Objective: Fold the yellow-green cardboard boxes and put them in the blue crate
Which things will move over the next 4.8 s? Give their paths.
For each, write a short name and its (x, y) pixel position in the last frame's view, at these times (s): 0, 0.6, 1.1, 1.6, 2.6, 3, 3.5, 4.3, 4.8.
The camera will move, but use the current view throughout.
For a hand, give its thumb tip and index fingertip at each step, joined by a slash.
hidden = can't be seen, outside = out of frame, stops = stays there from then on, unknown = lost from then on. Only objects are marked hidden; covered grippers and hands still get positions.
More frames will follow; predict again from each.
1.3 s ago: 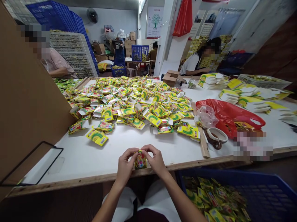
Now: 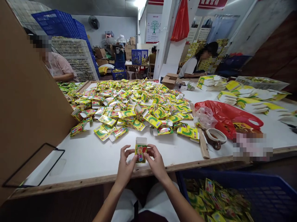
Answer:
yellow-green cardboard box: (141, 152) (138, 159) (137, 160) (139, 160) hidden hidden hidden hidden hidden
yellow-green cardboard box: (119, 133) (119, 133) (119, 133) (119, 133) (140, 152) (143, 158) (145, 160) (145, 160) hidden
left hand: (137, 155)/(132, 147) (135, 156)/(136, 152) (136, 152)/(136, 151) (138, 154)/(141, 154) (134, 150)/(137, 151) (140, 155)/(142, 153) (143, 152)/(144, 152) (141, 155)/(139, 145) (142, 156)/(142, 154)
right hand: (144, 153)/(145, 146) (142, 150)/(139, 149) (140, 150)/(138, 151) (141, 154)/(139, 153) (146, 152)/(146, 145) (148, 152)/(146, 149) (147, 152)/(144, 151) (151, 153)/(149, 152) (158, 131)/(160, 124)

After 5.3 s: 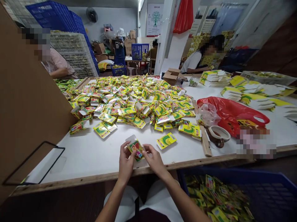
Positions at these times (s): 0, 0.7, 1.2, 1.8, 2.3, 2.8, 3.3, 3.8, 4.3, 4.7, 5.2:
yellow-green cardboard box: (135, 149) (143, 158) (144, 158) (144, 161) (197, 158) hidden hidden hidden hidden hidden hidden
yellow-green cardboard box: (167, 141) (167, 141) (167, 141) (167, 141) (167, 141) (156, 142) (147, 156) (147, 156) (148, 156) (147, 156) hidden
left hand: (137, 150)/(131, 143) (141, 149)/(140, 143) (143, 148)/(143, 147) (144, 163)/(145, 152) (152, 159)/(151, 149) (146, 155)/(142, 146) (145, 156)/(145, 149) (144, 150)/(142, 142) (147, 146)/(147, 145) (146, 149)/(148, 148) (105, 134)/(106, 133)
right hand: (143, 152)/(142, 147) (148, 149)/(147, 141) (145, 146)/(144, 147) (151, 164)/(148, 167) (197, 156)/(193, 153) (153, 142)/(150, 140) (150, 151)/(150, 144) (151, 145)/(148, 141) (149, 144)/(147, 145) (148, 147)/(147, 147) (198, 155)/(196, 154)

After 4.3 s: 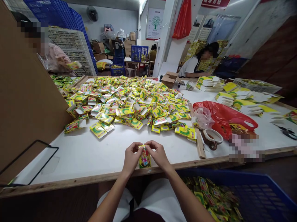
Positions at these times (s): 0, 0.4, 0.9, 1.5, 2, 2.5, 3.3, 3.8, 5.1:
yellow-green cardboard box: (98, 130) (98, 130) (97, 127) (134, 157) (135, 159) (135, 159) (196, 177) hidden hidden
yellow-green cardboard box: (136, 123) (136, 123) (136, 123) (136, 123) (136, 123) (136, 123) (136, 123) (138, 134) (141, 159)
left hand: (144, 147)/(144, 146) (143, 150)/(145, 149) (102, 134)/(103, 133) (131, 151)/(129, 145) (132, 154)/(132, 148) (134, 150)/(135, 150) (134, 135)/(136, 128) (134, 133)/(131, 126) (140, 151)/(140, 150)
right hand: (146, 145)/(144, 146) (146, 148)/(144, 148) (193, 156)/(191, 155) (140, 155)/(139, 149) (140, 148)/(138, 145) (137, 148)/(135, 149) (194, 163)/(195, 165) (162, 152)/(159, 153) (145, 150)/(143, 149)

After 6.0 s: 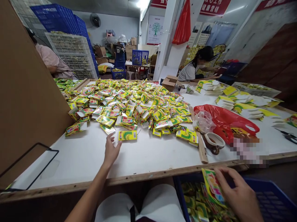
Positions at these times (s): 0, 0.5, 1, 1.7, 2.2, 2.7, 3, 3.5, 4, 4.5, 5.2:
yellow-green cardboard box: (128, 135) (141, 156) (141, 162) (142, 163) (141, 162) (150, 160) (208, 192) hidden hidden hidden hidden
yellow-green cardboard box: (157, 133) (157, 133) (157, 133) (157, 133) (157, 133) (157, 133) (157, 133) (151, 125) (142, 156) (141, 161) (141, 162)
left hand: (122, 140)/(114, 133) (138, 152)/(135, 147) (140, 158)/(141, 156) (140, 155)/(140, 153) (139, 153)/(140, 152) (139, 157)/(138, 150) (140, 156)/(140, 154) (138, 158)/(138, 153) (140, 160)/(135, 146) (137, 157)/(137, 150) (138, 152)/(139, 152)
right hand: (214, 172)/(215, 171) (141, 165)/(140, 156) (146, 159)/(146, 153) (145, 153)/(143, 152) (144, 150)/(144, 152) (155, 153)/(153, 154) (191, 153)/(189, 152) (149, 126)/(147, 126) (147, 151)/(149, 146) (145, 151)/(143, 148) (143, 149)/(141, 151)

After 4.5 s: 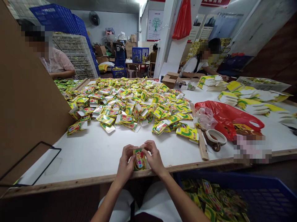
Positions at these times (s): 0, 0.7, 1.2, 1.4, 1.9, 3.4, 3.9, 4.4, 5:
yellow-green cardboard box: (139, 158) (140, 159) (180, 168) hidden hidden hidden hidden hidden hidden
yellow-green cardboard box: (161, 127) (161, 127) (161, 127) (161, 127) (147, 139) (135, 157) (194, 164) hidden hidden
yellow-green cardboard box: hidden hidden hidden hidden hidden (156, 128) (156, 128) (156, 128) (138, 135)
right hand: (144, 149)/(142, 146) (141, 147)/(139, 149) (173, 157)/(173, 160) (181, 153)/(179, 152) (152, 139)/(151, 138) (139, 149)/(137, 151) (184, 144)/(183, 144) (156, 124)/(158, 120) (146, 138)/(139, 133)

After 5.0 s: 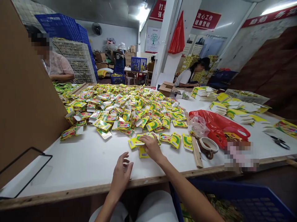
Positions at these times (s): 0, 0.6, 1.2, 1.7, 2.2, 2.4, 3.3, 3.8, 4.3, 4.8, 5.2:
yellow-green cardboard box: hidden (152, 144) (154, 141) (131, 166) (132, 169) (131, 169) hidden hidden hidden hidden hidden
yellow-green cardboard box: hidden (136, 159) (120, 158) (108, 148) (108, 148) (108, 148) (111, 150) (130, 165) (130, 167) (129, 168) (130, 169)
left hand: (132, 162)/(129, 154) (134, 166)/(130, 152) (114, 163)/(115, 156) (129, 167)/(128, 158) (129, 164)/(130, 160) (129, 163)/(130, 161) (114, 151)/(112, 148) (128, 165)/(125, 155) (129, 167)/(131, 159) (129, 166)/(130, 159) (128, 162)/(129, 160)
right hand: (144, 145)/(137, 140) (151, 145)/(150, 142) (153, 142)/(151, 142) (136, 160)/(137, 157) (134, 162)/(132, 160) (134, 161)/(132, 161) (197, 172)/(197, 172) (135, 162)/(136, 157) (135, 159)/(136, 154) (133, 160)/(131, 158) (133, 161)/(132, 158)

